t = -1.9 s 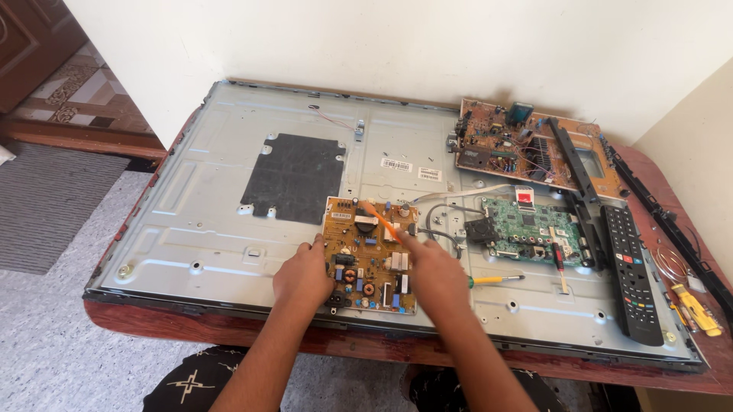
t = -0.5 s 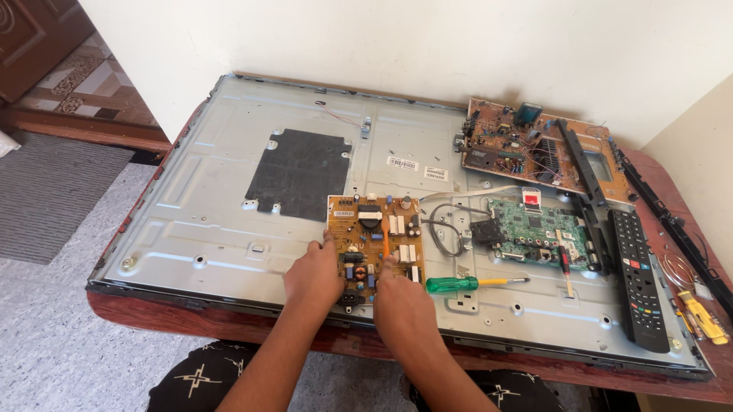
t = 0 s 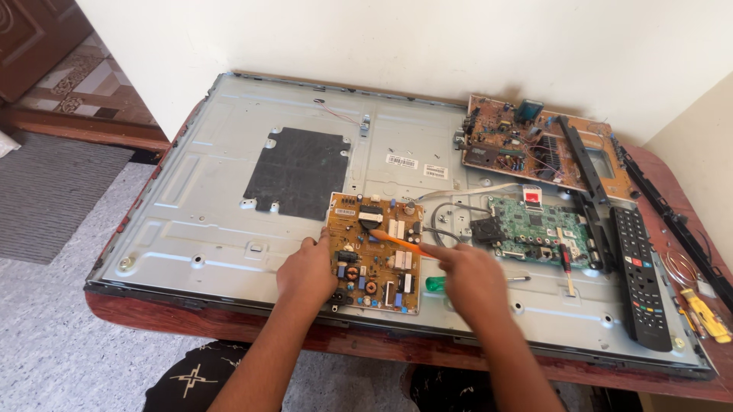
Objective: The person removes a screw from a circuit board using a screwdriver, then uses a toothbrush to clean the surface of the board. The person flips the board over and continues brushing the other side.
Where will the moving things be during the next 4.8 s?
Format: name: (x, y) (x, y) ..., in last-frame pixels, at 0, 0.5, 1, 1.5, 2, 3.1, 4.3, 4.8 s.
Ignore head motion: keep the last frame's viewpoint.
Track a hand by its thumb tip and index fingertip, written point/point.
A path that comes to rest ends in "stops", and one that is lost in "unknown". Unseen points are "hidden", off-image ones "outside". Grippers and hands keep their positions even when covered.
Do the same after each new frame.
orange toothbrush: (401, 243) (411, 252) (394, 253) (364, 255) (352, 245) (364, 247) (402, 245) (390, 247)
right hand: (447, 261)/(422, 245) (448, 263)/(426, 248) (437, 263)/(410, 252) (396, 268)/(379, 256) (387, 277)/(363, 247) (392, 278)/(379, 255) (400, 286)/(410, 249) (390, 286)/(398, 252)

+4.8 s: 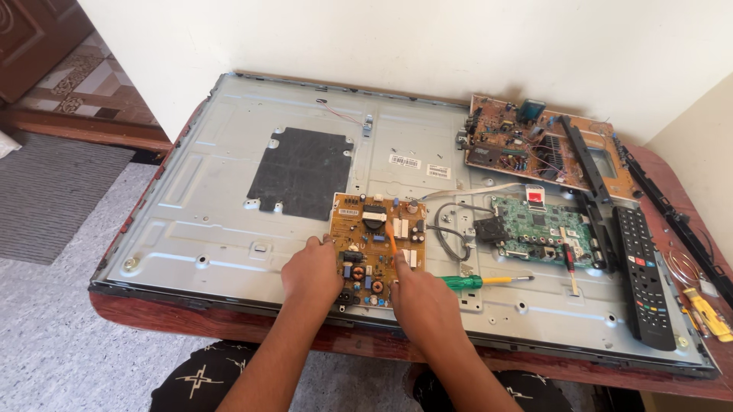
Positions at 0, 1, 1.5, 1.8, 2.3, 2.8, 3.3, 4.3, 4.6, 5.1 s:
orange toothbrush: (394, 247) (431, 234) (422, 243) (417, 236) (420, 234) (417, 235) (405, 234) (394, 236) (393, 252) (388, 266)
left hand: (332, 275)/(326, 241) (329, 277)/(325, 241) (329, 277)/(325, 245) (332, 276)/(326, 250) (328, 277)/(326, 253) (330, 276)/(326, 253) (330, 278)/(334, 225) (331, 281)/(336, 236) stops
right hand: (394, 286)/(401, 252) (452, 254)/(442, 237) (430, 282)/(431, 253) (422, 273)/(426, 243) (431, 264)/(428, 232) (422, 264)/(424, 242) (404, 273)/(413, 244) (398, 276)/(404, 242) (397, 289)/(403, 257) (410, 291)/(399, 264)

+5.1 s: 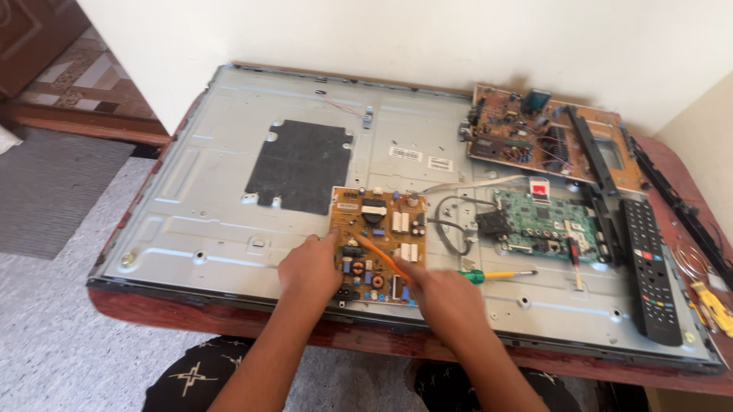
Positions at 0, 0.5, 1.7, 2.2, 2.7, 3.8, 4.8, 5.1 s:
orange toothbrush: (387, 260) (386, 250) (381, 233) (392, 213) (393, 223) (373, 227) (362, 220) (357, 221)
left hand: (333, 274)/(337, 230) (338, 278)/(323, 238) (335, 274)/(324, 246) stops
right hand: (410, 285)/(399, 258) (414, 264)/(403, 252) (402, 255)/(390, 239) (411, 241)/(403, 227) (411, 248)/(403, 232) (396, 265)/(377, 240) (380, 262)/(369, 228) (374, 266)/(358, 228)

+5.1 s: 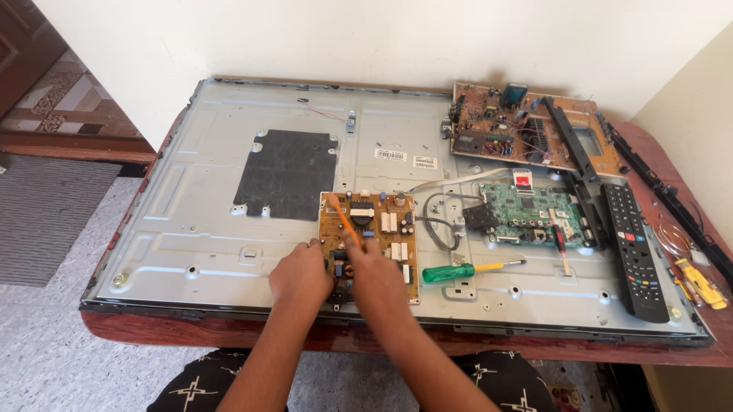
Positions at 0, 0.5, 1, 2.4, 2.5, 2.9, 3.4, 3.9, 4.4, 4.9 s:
orange toothbrush: (347, 224) (364, 241) (391, 248) (358, 262) (371, 264) (373, 266) (356, 258) (375, 263) (409, 258) (383, 292)
right hand: (366, 268)/(348, 231) (391, 265)/(373, 245) (429, 259)/(404, 248) (407, 275)/(377, 259) (420, 281)/(388, 262) (430, 274)/(392, 259) (400, 271)/(375, 257) (425, 276)/(395, 261) (451, 276)/(424, 257) (413, 351)/(401, 295)

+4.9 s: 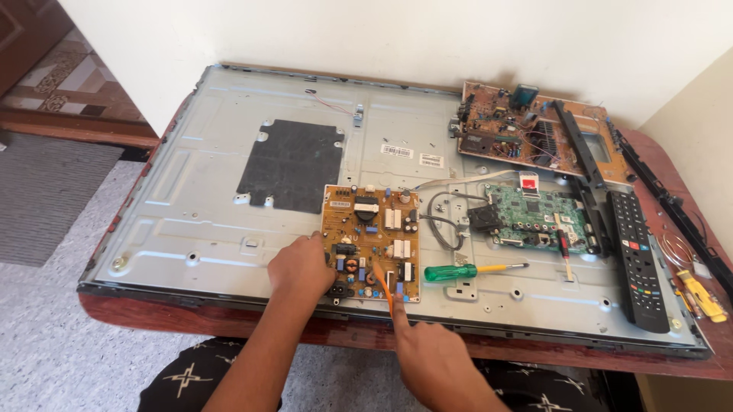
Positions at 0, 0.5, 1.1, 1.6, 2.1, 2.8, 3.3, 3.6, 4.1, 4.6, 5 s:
orange toothbrush: (386, 288) (376, 289) (377, 274) (386, 276) (388, 275) (421, 307) (406, 289) (410, 297) (393, 290) (379, 281) (373, 282)
left hand: (330, 273)/(317, 249) (334, 274)/(327, 221) (336, 276)/(328, 222) (336, 276)/(328, 223) (334, 277)/(327, 224) (334, 277)/(327, 224) (339, 277)/(329, 222) (336, 275)/(328, 224) (324, 264)/(331, 224) (329, 258)/(328, 223) (332, 249)/(327, 225)
right hand: (414, 349)/(404, 292) (391, 345)/(394, 295) (385, 333)/(392, 282) (395, 332)/(404, 283) (396, 328)/(405, 281) (462, 323)/(433, 301) (434, 299)/(419, 282) (438, 311)/(419, 291) (425, 304)/(405, 284) (410, 286)/(390, 273) (410, 284)/(384, 276)

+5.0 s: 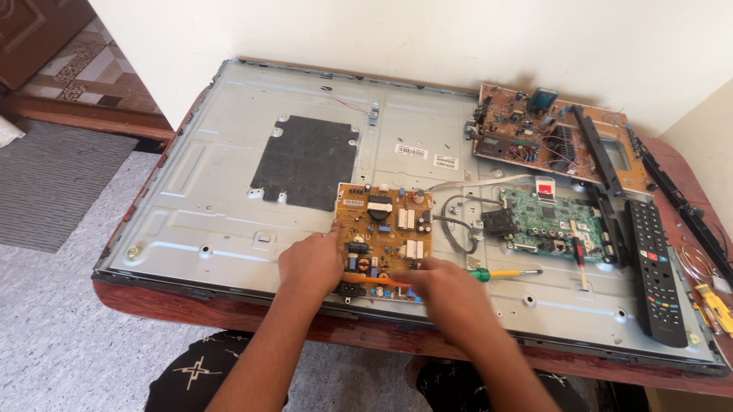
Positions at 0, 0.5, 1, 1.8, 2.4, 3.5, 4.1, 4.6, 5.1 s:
orange toothbrush: (381, 282) (384, 294) (388, 289) (383, 292) (402, 290) (405, 275) (409, 251) (420, 249) (419, 249)
left hand: (341, 247)/(337, 222) (353, 258)/(335, 222) (352, 259)/(335, 222) (355, 267)/(341, 221) (352, 267)/(343, 223) (367, 298)/(340, 222) stops
right hand: (420, 284)/(393, 275) (421, 293)/(390, 283) (425, 296)/(400, 284) (415, 300)/(391, 286) (434, 307)/(409, 286) (420, 311)/(406, 273) (413, 285)/(415, 250) (424, 286)/(427, 248) (420, 294)/(425, 249)

